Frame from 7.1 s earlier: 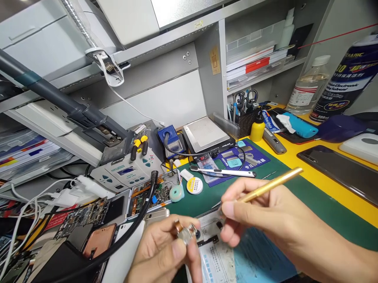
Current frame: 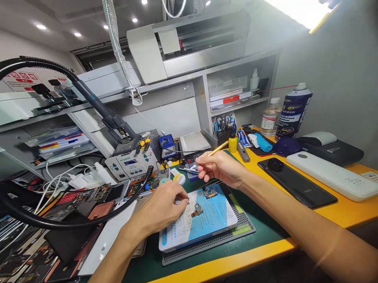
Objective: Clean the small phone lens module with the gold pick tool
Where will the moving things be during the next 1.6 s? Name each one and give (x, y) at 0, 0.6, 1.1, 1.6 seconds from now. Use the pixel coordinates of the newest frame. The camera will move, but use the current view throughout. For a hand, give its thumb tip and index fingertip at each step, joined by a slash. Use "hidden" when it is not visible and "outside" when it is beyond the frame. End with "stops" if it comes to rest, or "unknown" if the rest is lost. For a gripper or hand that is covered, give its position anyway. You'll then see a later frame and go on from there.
small phone lens module: (197, 210) (196, 211) (180, 199) (178, 199)
left hand: (191, 199)/(188, 195) (199, 212)/(199, 213) (182, 198)/(184, 195) (180, 196)/(185, 189)

